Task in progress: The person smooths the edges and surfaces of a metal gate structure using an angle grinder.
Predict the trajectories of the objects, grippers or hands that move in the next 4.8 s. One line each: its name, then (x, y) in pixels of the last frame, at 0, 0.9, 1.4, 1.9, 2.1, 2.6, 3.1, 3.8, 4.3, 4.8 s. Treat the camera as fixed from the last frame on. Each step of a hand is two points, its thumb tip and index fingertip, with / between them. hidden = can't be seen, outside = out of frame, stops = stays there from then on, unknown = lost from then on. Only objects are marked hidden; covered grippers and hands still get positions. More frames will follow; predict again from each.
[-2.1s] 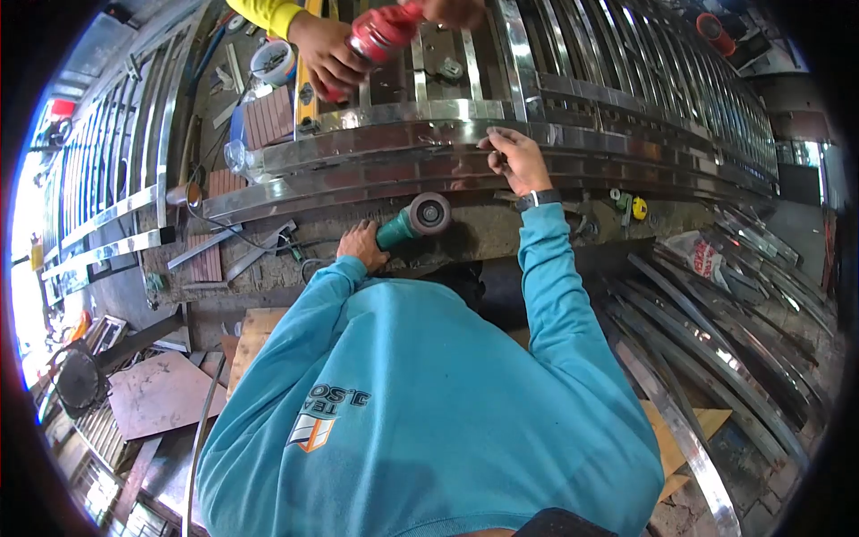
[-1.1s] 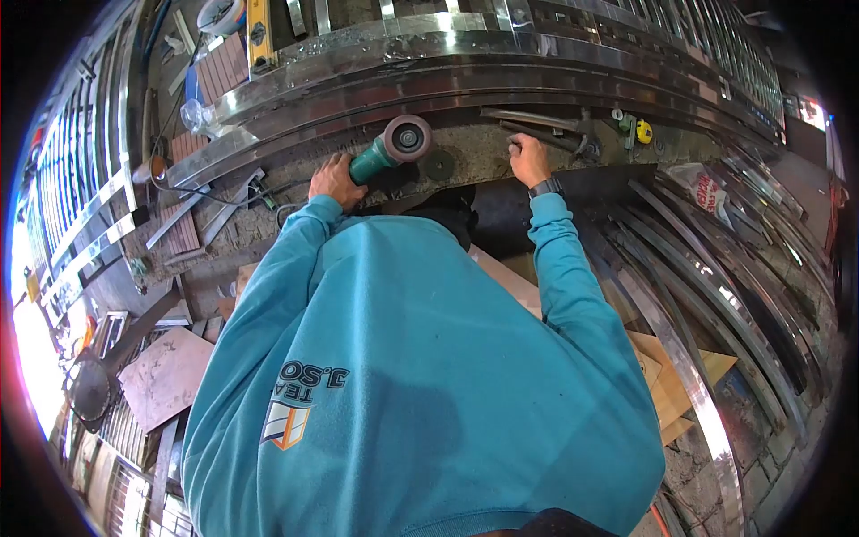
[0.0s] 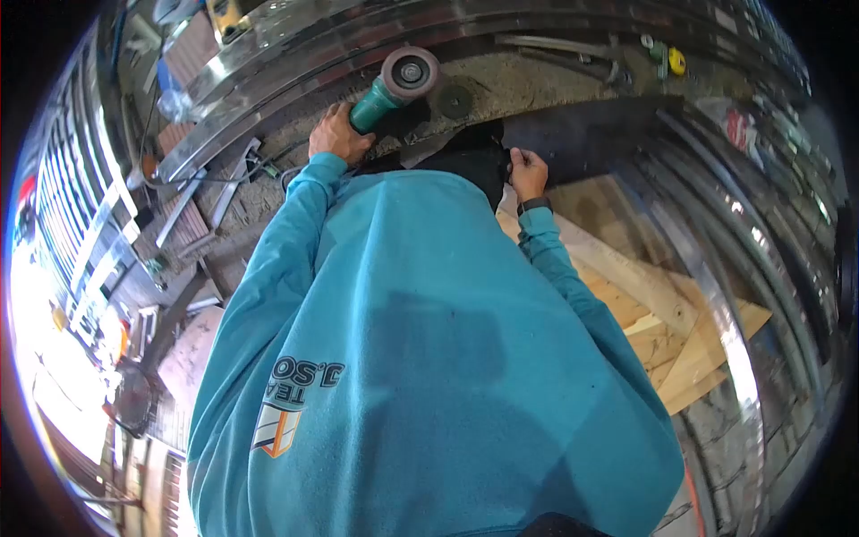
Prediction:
thin metal rod: hidden hidden hidden hidden hidden hidden hidden outside (543, 55) (530, 71)
right hand: (511, 150)/(510, 155) (493, 79)/(498, 72) outside outside outside outside outside outside (545, 46)/(551, 52) (532, 82)/(526, 73)

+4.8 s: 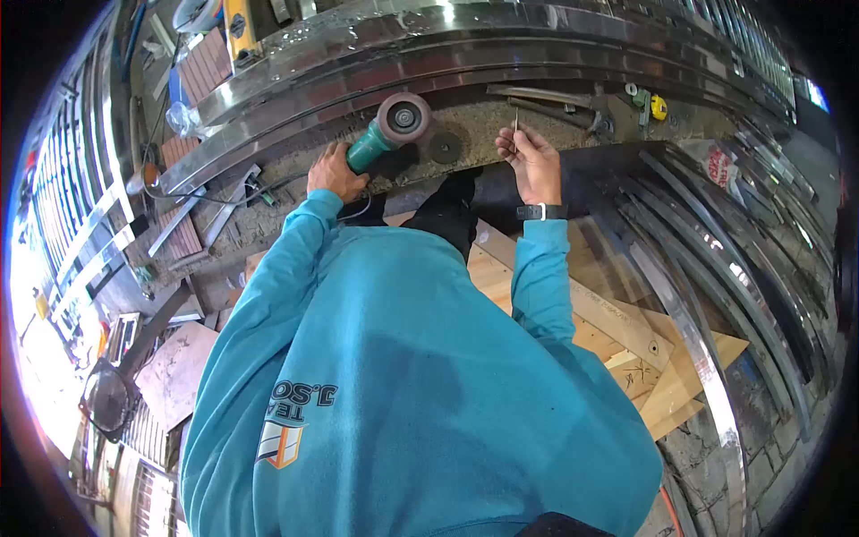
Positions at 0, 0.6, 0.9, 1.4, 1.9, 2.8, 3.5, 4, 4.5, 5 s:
thin metal rod: (517, 124) (528, 127) (514, 124) (583, 131) (596, 151) (442, 131) (434, 134) stops
right hand: (518, 134)/(513, 125) (515, 126)/(521, 125) (504, 117)/(511, 114) (570, 140)/(570, 126) (596, 177)/(587, 133) (442, 135)/(449, 133) (432, 136)/(436, 134) stops

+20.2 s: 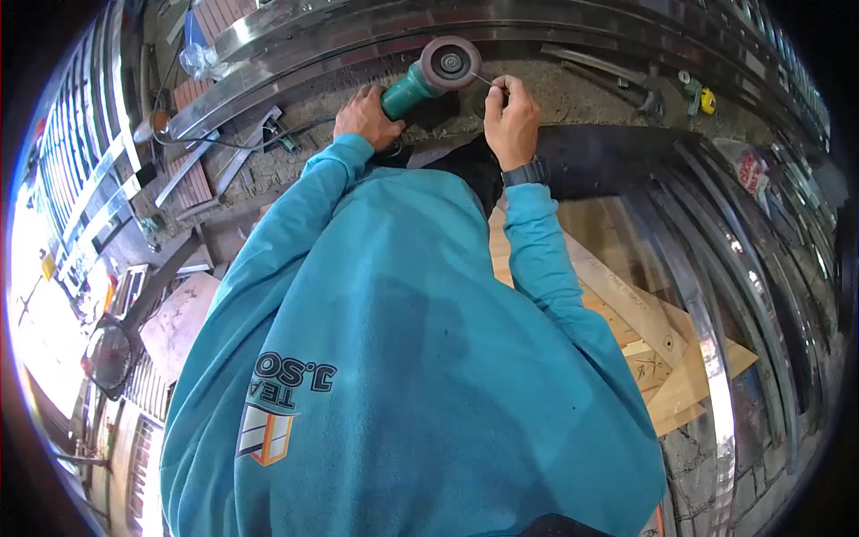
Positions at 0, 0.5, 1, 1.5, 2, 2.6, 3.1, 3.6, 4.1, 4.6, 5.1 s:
thin metal rod: (485, 81) (480, 82) (480, 86) (481, 88) (479, 86) (478, 87) (474, 90) (467, 101) (495, 125) (482, 85) (478, 86)
right hand: (494, 88)/(497, 84) (489, 88)/(492, 85) (487, 95)/(492, 91) (488, 95)/(491, 88) (487, 95)/(489, 89) (486, 96)/(486, 89) (482, 101)/(482, 94) (483, 120)/(462, 123) (496, 162)/(476, 152) (487, 97)/(491, 91) (485, 95)/(488, 91)

